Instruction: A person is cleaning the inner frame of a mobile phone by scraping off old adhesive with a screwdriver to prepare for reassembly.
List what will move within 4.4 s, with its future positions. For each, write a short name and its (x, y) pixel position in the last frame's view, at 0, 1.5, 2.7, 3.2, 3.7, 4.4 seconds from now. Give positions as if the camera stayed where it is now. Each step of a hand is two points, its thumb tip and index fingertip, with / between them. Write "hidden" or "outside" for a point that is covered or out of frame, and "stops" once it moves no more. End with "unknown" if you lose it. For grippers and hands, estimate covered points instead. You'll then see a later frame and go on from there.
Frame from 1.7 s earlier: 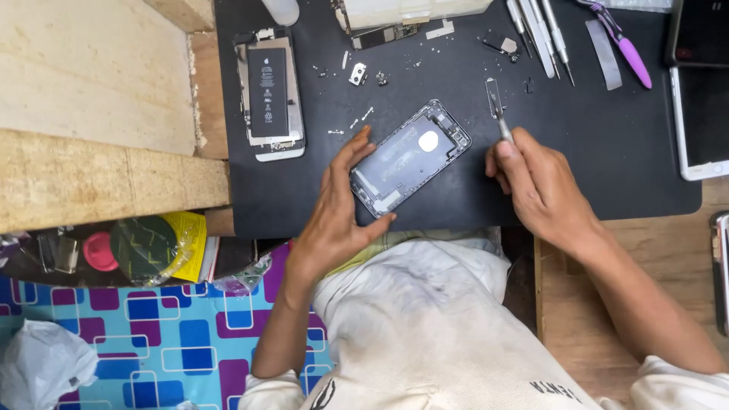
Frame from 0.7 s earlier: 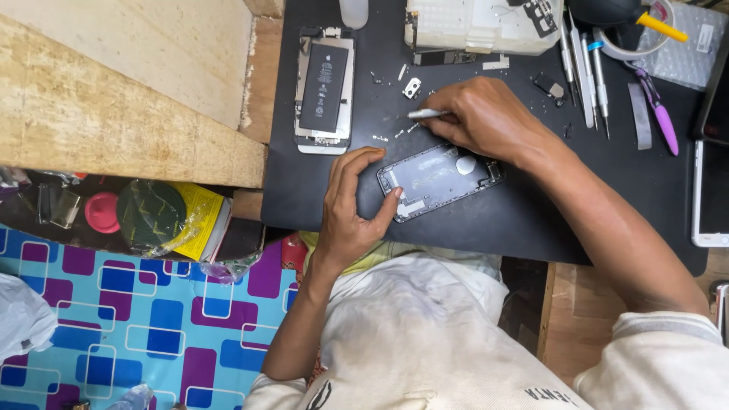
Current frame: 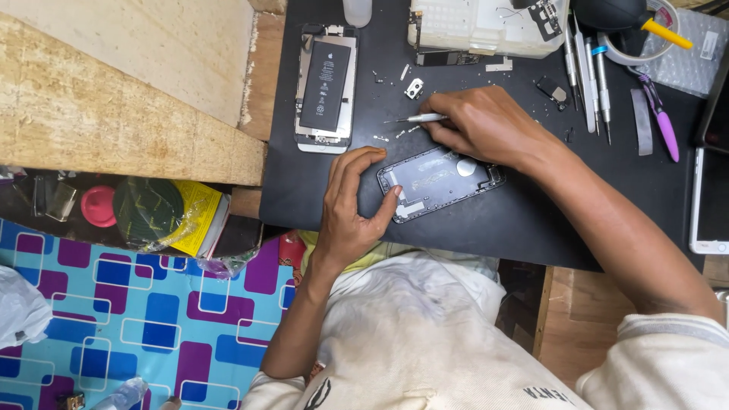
silver precision screwdriver: (426, 118) (413, 124) (462, 152) (491, 132) (457, 155) (488, 136)
tiny silver metal bracket: (413, 129) hidden hidden (449, 145) hidden hidden
left hand: (398, 185)/(384, 155) (397, 184)/(385, 157) (448, 143)/(452, 155) (447, 152)/(453, 160) (420, 167)/(423, 138) (428, 155)/(428, 131)
right hand: (430, 127)/(434, 122) (427, 132)/(440, 129) (463, 145)/(460, 138) (462, 150)/(465, 146) (456, 159)/(447, 155) (470, 142)/(469, 133)

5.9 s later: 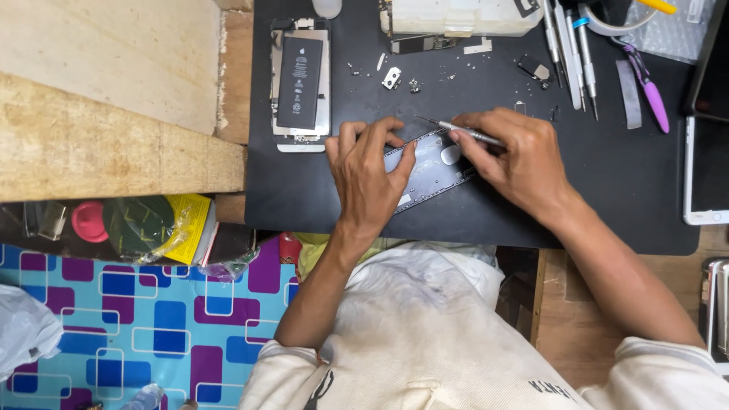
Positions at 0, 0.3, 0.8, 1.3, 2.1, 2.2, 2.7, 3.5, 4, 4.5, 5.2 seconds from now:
silver precision screwdriver: (467, 133) (455, 136) (450, 140) (444, 150) (444, 152) (443, 152) (444, 152) (443, 152) (444, 152) (479, 147) (463, 186)
left hand: (411, 145)/(403, 129) (410, 145)/(407, 127) (412, 143)/(408, 129) (411, 143)/(409, 128) (410, 142)/(412, 138) (410, 142)/(412, 138) (411, 141)/(412, 140) (410, 142)/(413, 140) (410, 142)/(412, 138) (411, 144)/(413, 140) (412, 156)/(416, 152)
right hand: (455, 133)/(452, 126) (451, 138)/(448, 129) (451, 141)/(447, 138) (449, 154)/(444, 151) (452, 155)/(447, 153) (452, 155)/(447, 153) (453, 154)/(448, 153) (452, 155)/(449, 153) (453, 154)/(449, 153) (478, 149)/(475, 139) (460, 183)/(459, 177)

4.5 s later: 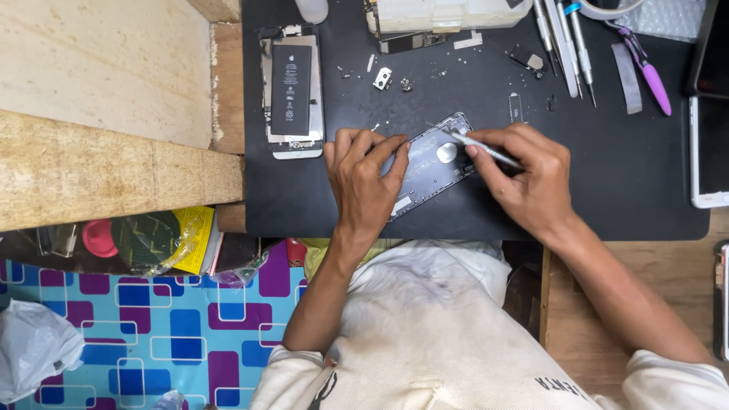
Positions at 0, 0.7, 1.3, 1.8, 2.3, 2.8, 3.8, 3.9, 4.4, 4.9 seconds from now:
silver precision screwdriver: (473, 143) (458, 183) (457, 180) (458, 179) (455, 180) (445, 177) stops
right hand: (472, 145)/(467, 136) (455, 180)/(454, 174) (454, 179)/(453, 173) (453, 178)/(451, 170) (452, 176)/(447, 169) (441, 176)/(438, 169) (439, 168)/(443, 175) (437, 168)/(442, 171) (435, 167)/(447, 164) (433, 169)/(447, 167)

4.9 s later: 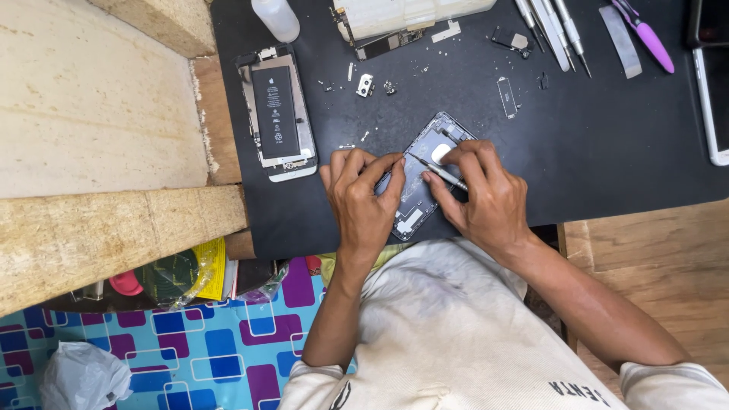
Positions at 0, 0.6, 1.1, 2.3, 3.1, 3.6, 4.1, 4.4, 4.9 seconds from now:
silver precision screwdriver: (443, 174) (457, 173) (473, 182) (418, 143) (416, 146) (414, 146) (416, 144) (417, 154) (402, 184)
grey phone back housing: (426, 175) (426, 179) (426, 169) (414, 162) stops
left hand: (401, 161)/(402, 159) (397, 177)/(392, 164) (377, 187)/(380, 181) (335, 189)/(347, 171) (308, 195)/(308, 171) (333, 195)/(334, 178) (336, 191)/(338, 179) (345, 187)/(343, 173) (358, 188)/(353, 175)
right hand: (428, 170)/(442, 166) (444, 166)/(455, 167) (463, 175)/(470, 177) (407, 142)/(407, 139) (403, 142)/(405, 142) (405, 143)/(402, 141) (404, 142)/(402, 140) (403, 150)/(401, 150) (396, 177)/(394, 180)

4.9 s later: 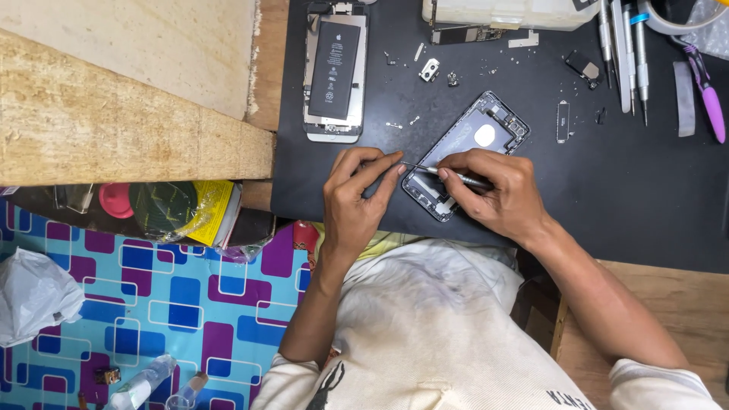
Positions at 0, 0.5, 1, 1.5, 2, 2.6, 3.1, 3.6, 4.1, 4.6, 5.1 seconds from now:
silver precision screwdriver: (447, 174) (446, 174) (448, 175) (448, 175) (449, 174) (499, 167) (486, 169) (484, 168) (481, 167) (476, 166) (473, 165)
left hand: (402, 166)/(401, 152) (399, 163)/(401, 155) (399, 164)/(402, 154) (400, 164)/(402, 152) (401, 165)/(402, 150) (431, 189)/(429, 164) (436, 190)/(429, 161) (437, 191)/(428, 161) (441, 198)/(429, 162) stops
right hand: (442, 165)/(439, 168) (442, 167)/(437, 168) (441, 168)/(436, 169) (440, 168)/(437, 167) (441, 167)/(437, 166) (491, 164)/(496, 158) (477, 164)/(479, 161) (476, 164)/(478, 161) (475, 163)/(478, 160) (470, 162)/(477, 160) (468, 161)/(480, 163)

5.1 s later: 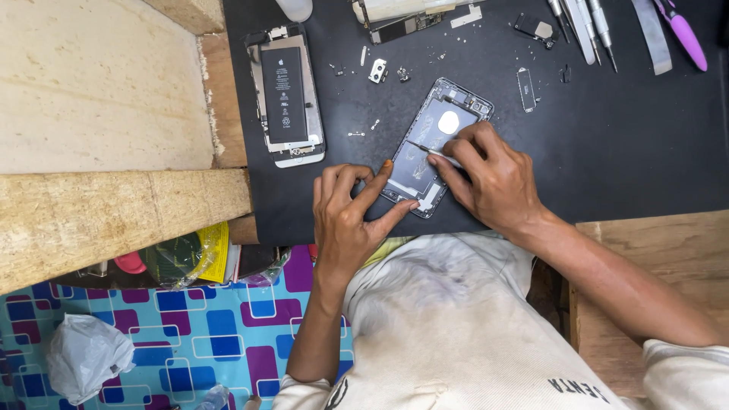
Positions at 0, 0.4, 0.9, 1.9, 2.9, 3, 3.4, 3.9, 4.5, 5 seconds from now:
silver precision screwdriver: (442, 157) (441, 156) (441, 155) (386, 118) (420, 142) (421, 145) (414, 154) (410, 157) (453, 163) (444, 161)
grey phone back housing: (436, 148) (435, 148) (435, 148) (420, 166) (423, 157) (425, 156) (428, 156) (428, 155) (435, 150) (436, 149)
left hand: (414, 204)/(391, 168) (414, 204)/(391, 170) (414, 205)/(391, 169) (409, 206)/(385, 172) (407, 207)/(383, 169) (405, 201)/(384, 166) (391, 178)/(383, 146) (395, 165)/(385, 138) (395, 157)/(388, 140) (395, 156)/(390, 141)
right hand: (436, 154)/(448, 154) (433, 154)/(447, 150) (429, 154)/(449, 151) (386, 130)/(387, 124) (419, 148)/(417, 136) (420, 151)/(421, 141) (410, 158)/(422, 149) (405, 161)/(417, 151) (452, 169)/(443, 161) (443, 162)/(440, 159)

